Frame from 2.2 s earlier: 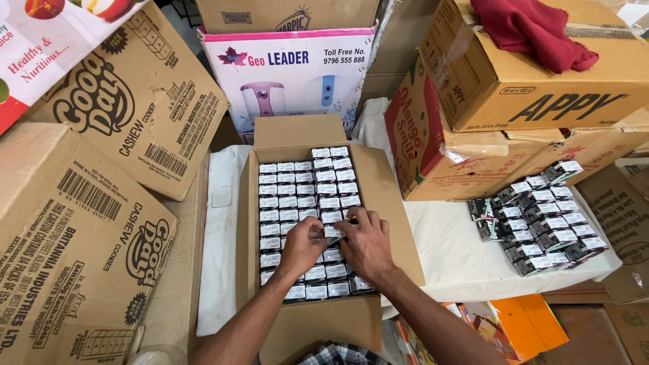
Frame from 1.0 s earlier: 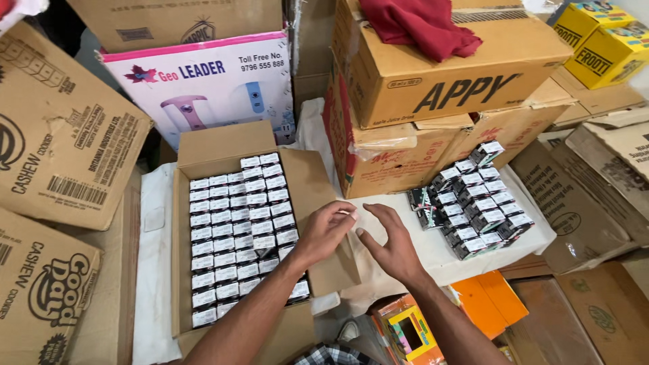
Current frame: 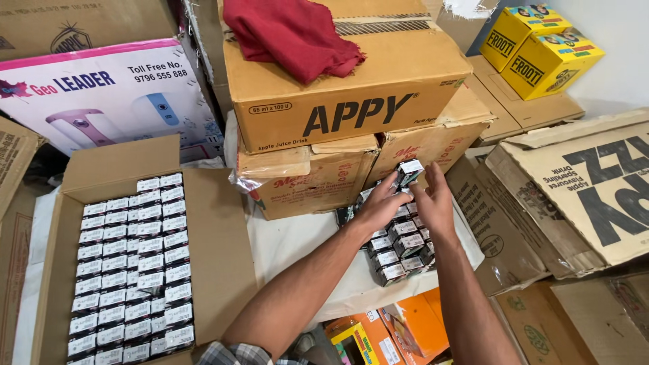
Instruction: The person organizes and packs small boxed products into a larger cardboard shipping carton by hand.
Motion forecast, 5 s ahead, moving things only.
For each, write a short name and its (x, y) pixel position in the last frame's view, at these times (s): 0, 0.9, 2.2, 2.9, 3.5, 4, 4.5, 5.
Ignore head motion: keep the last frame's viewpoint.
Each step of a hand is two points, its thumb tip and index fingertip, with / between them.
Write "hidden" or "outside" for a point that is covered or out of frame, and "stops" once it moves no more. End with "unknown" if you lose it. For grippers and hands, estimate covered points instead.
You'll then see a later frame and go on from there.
small black Appy juice carton: (409, 172) (393, 187) (156, 295) (147, 303) stops
left hand: (412, 197)/(395, 171) (376, 196)/(378, 171) (99, 322)/(118, 284) (107, 325)/(106, 294) (113, 321)/(110, 300) (163, 283)/(172, 281) (297, 269)/(295, 243) (355, 210)/(353, 204)
right hand: (410, 184)/(434, 162) (391, 200)/(405, 176) (129, 325)/(142, 283) (141, 319)/(136, 290) (138, 327)/(137, 295) (228, 298)/(241, 264) (335, 261)/(352, 236) (366, 215)/(382, 195)

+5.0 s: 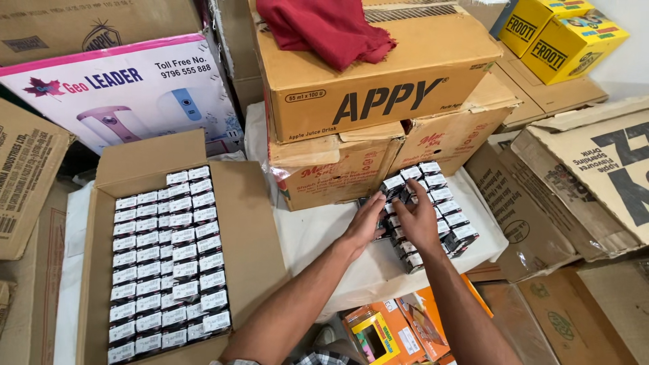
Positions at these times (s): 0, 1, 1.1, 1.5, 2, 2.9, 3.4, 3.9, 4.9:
small black Appy juice carton: (393, 188) (365, 212) (358, 216) (298, 236) (206, 278) (190, 301) (187, 308) stops
left hand: (384, 195)/(379, 191) (357, 222)/(346, 205) (348, 228)/(341, 211) (273, 235)/(283, 226) (175, 294)/(182, 261) (165, 323)/(163, 303) (168, 331)/(172, 292) (209, 305)/(220, 271) (370, 254)/(364, 239)
right hand: (394, 200)/(409, 180) (367, 229)/(375, 197) (359, 234)/(361, 205) (288, 252)/(303, 219) (185, 301)/(188, 266) (177, 323)/(175, 285) (186, 316)/(183, 289) (243, 305)/(241, 276) (362, 259)/(378, 236)

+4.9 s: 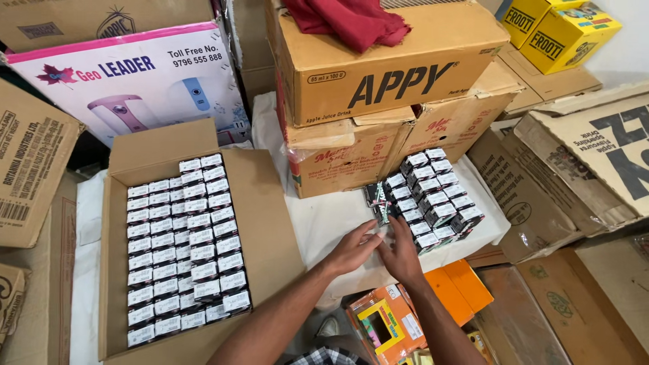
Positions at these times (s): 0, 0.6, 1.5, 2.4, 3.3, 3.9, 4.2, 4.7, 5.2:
small black Appy juice carton: (382, 214) (374, 233) (293, 258) (203, 304) (210, 310) stops
left hand: (384, 232)/(375, 220) (379, 241)/(370, 224) (276, 263)/(282, 247) (181, 324)/(186, 299) (188, 319)/(174, 304) (192, 294)/(164, 313) (228, 266)/(239, 253) (358, 262)/(364, 238) (429, 231)/(432, 228)
right hand: (375, 238)/(388, 217) (377, 241)/(389, 229) (294, 260)/(291, 246) (193, 318)/(190, 296) (206, 311)/(204, 287) (229, 296)/(233, 263) (280, 276)/(291, 243) (377, 263)/(394, 239) (459, 239)/(475, 225)

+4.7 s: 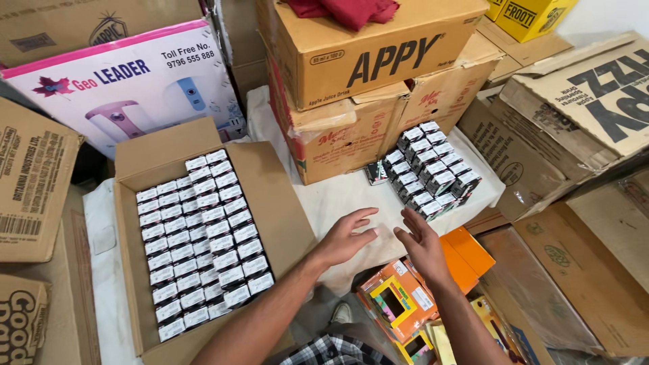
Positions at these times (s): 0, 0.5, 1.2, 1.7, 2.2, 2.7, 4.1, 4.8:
small black Appy juice carton: (467, 181) (467, 181) (469, 181) (387, 181) (269, 216) (185, 199) (175, 173) (175, 173)
left hand: (378, 231)/(378, 209) (437, 195)/(439, 194) (466, 177)/(466, 178) (377, 201)/(371, 174) (256, 234)/(247, 209) (164, 214)/(158, 196) (151, 182)/(159, 181) (261, 181)/(271, 178)
right hand: (394, 230)/(406, 208) (466, 200)/(478, 186) (462, 187)/(484, 173) (379, 192)/(397, 169) (267, 227)/(268, 198) (177, 208)/(171, 185) (183, 183)/(176, 169) (305, 189)/(304, 171)

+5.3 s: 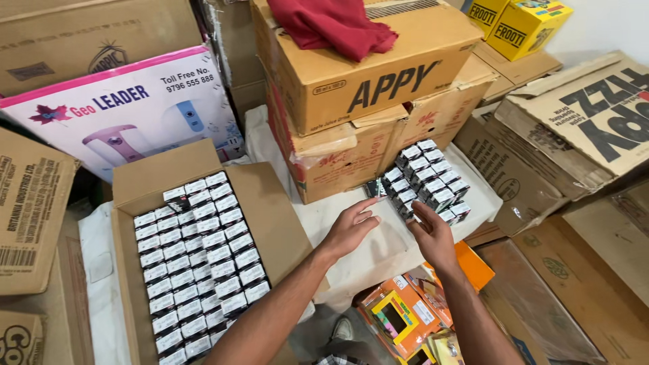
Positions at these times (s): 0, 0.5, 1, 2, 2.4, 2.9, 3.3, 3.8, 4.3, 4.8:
small black Appy juice carton: (440, 200) (440, 200) (438, 199) (435, 201) (418, 211) (376, 201) (306, 208) (205, 230) (173, 216) (188, 211)
left hand: (380, 220)/(377, 199) (435, 207)/(427, 200) (441, 195)/(431, 196) (430, 189)/(423, 199) (411, 202)/(409, 202) (367, 210)/(366, 195) (291, 225)/(285, 203) (162, 246)/(169, 226) (112, 234)/(141, 221) (137, 223)/(167, 221)
right hand: (408, 224)/(414, 202) (450, 214)/(462, 194) (442, 219)/(449, 195) (442, 213)/(454, 195) (431, 223)/(436, 200) (381, 213)/(390, 191) (307, 220)/(311, 197) (199, 245)/(196, 216) (172, 224)/(161, 207) (185, 222)/(175, 201)

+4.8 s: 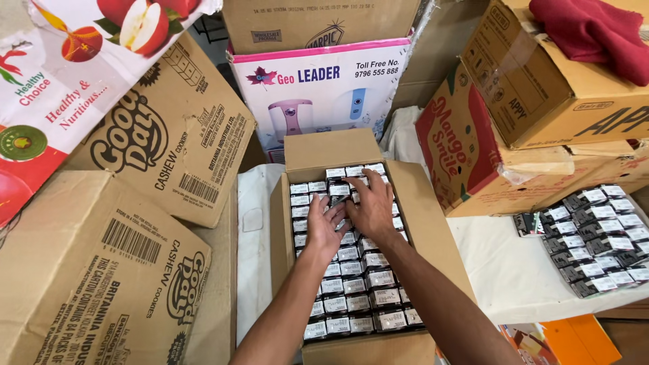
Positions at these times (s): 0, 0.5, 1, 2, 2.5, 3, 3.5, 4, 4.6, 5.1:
small black Appy juice carton: (613, 246) (613, 246) (613, 246) (613, 246) (611, 244) (588, 247) (549, 244) (475, 228) (369, 220) (337, 202)
left hand: (314, 193)/(326, 197) (338, 206)/(328, 193) (395, 227)/(402, 213) (595, 273)/(588, 241) (636, 266)/(612, 239) (614, 248)/(577, 237) (567, 240)/(541, 226) (459, 218)/(457, 211) (335, 219)/(345, 207) (311, 204)/(321, 200)
right hand: (349, 204)/(346, 181) (362, 205)/(362, 179) (430, 233)/(429, 205) (633, 266)/(638, 248) (645, 262)/outside (621, 274)/(622, 251) (587, 261)/(600, 237) (507, 248)/(511, 221) (383, 235)/(387, 208) (347, 211)/(344, 193)

